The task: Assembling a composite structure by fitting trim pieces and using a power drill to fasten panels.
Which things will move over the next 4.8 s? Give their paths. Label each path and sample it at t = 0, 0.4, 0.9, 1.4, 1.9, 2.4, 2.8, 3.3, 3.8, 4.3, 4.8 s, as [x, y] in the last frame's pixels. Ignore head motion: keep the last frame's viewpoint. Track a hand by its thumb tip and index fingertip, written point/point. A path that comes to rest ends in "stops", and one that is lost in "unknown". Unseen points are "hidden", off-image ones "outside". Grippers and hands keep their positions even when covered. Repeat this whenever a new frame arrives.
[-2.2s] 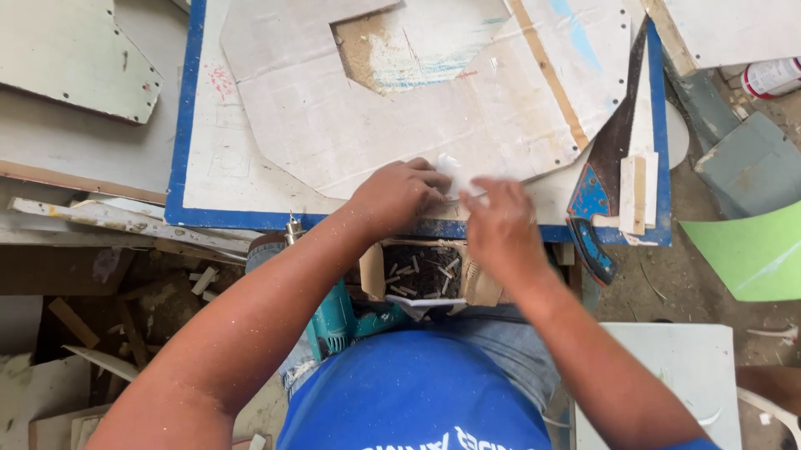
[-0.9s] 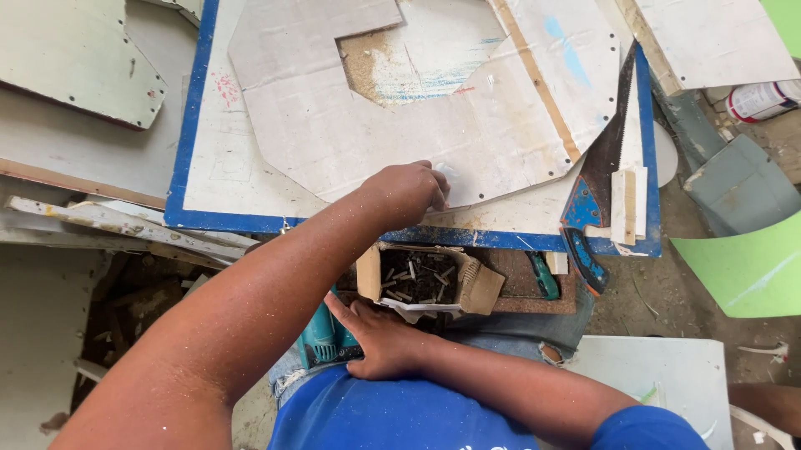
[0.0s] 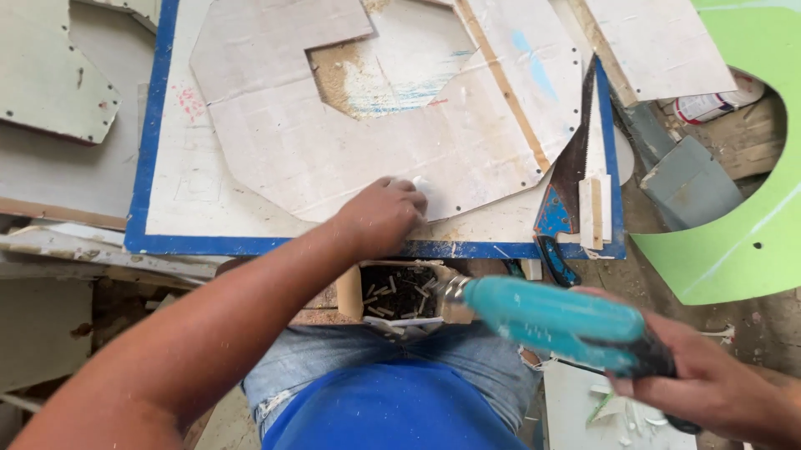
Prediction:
teal power drill: [563, 325] [554, 230] [544, 211] [533, 186] [491, 177] [493, 175] [493, 174] [491, 179] [488, 182] [566, 91] [511, 97]
left hand: [412, 229]/[414, 234] [411, 228]/[421, 229] [418, 230]/[436, 221] [422, 231]/[433, 222] [420, 229]/[427, 230] stops
right hand: [619, 389]/[579, 313] [580, 276]/[571, 257] [566, 253]/[563, 244] [547, 225]/[553, 215] [523, 208]/[497, 171] [521, 204]/[504, 163] [519, 203]/[501, 157] [518, 208]/[498, 167] [522, 215]/[503, 172] [588, 146]/[607, 63] [521, 149]/[530, 94]

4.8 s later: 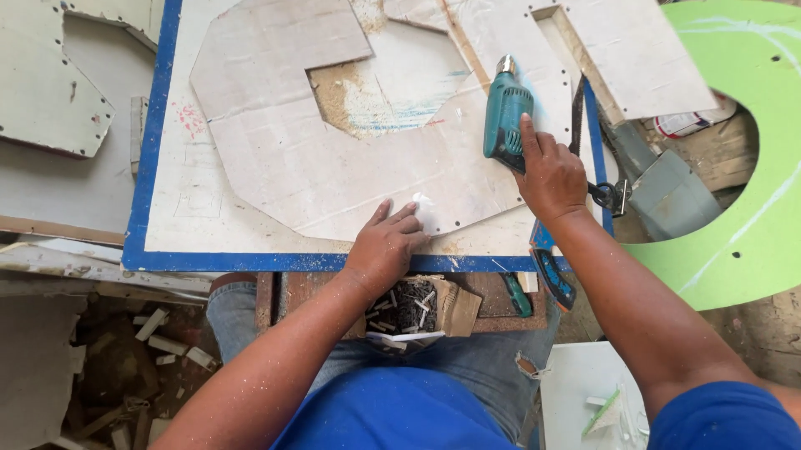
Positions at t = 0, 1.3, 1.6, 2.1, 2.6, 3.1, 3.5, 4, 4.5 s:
small black screw: hidden hidden hidden hidden [462, 227] [445, 225] [434, 232] [430, 231] hidden
right hand: [516, 169]/[525, 119] [411, 304]/[409, 303] [417, 308]/[417, 307] [454, 280]/[452, 278] [447, 224]/[442, 214] [440, 226]/[437, 223] [438, 230]/[440, 228] stops

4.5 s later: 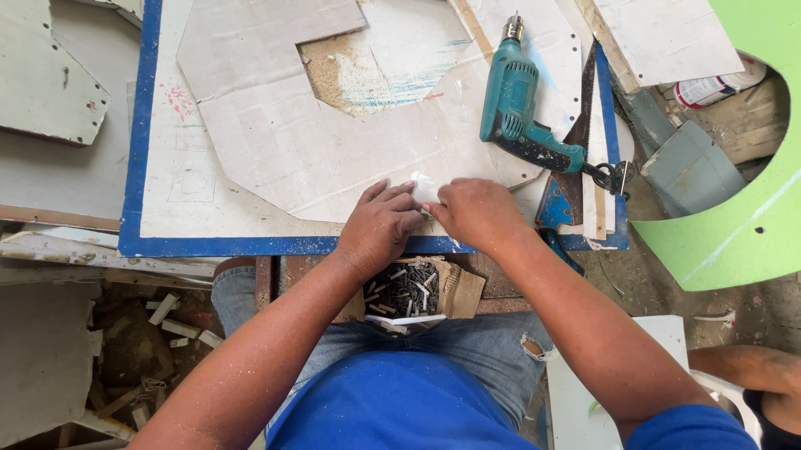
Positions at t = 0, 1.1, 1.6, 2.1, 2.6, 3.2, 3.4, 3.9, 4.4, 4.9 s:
green-handled screwdriver: hidden [518, 268] [586, 333] [553, 171] [508, 143] [480, 141] [455, 142] [437, 145] [486, 137] [473, 172]
left hand: [417, 222]/[422, 227] [429, 212]/[429, 207] [446, 214]/[441, 209] [442, 214]/[439, 207] [440, 210]/[440, 204] [442, 207]/[441, 205] [443, 208]/[440, 205] [443, 210]/[434, 208] [446, 211]/[440, 211] [444, 212]/[437, 216]
right hand: [434, 204]/[443, 205] [516, 290]/[535, 273] [592, 349]/[591, 332] [591, 129]/[585, 125] [515, 104]/[503, 123] [520, 88]/[454, 89] [468, 115]/[424, 114] [413, 150]/[386, 141] [457, 156]/[431, 135] [452, 149]/[403, 144]

